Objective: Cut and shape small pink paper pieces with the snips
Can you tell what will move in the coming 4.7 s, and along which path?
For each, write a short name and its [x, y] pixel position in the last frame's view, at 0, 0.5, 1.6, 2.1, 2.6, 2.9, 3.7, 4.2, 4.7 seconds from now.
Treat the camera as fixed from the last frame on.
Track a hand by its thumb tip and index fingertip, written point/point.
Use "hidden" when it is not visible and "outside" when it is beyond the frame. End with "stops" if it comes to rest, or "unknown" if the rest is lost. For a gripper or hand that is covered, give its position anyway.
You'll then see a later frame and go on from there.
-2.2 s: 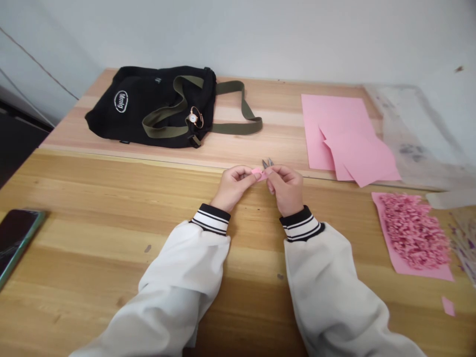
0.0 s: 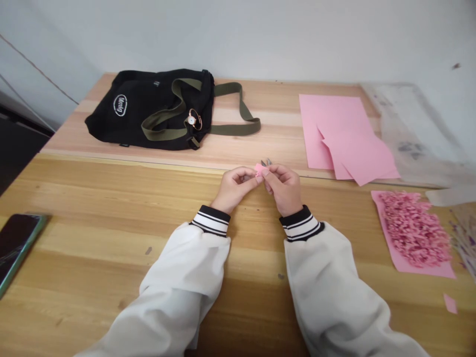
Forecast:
left hand: [266, 179]/[259, 179] [264, 175]/[257, 177] stops

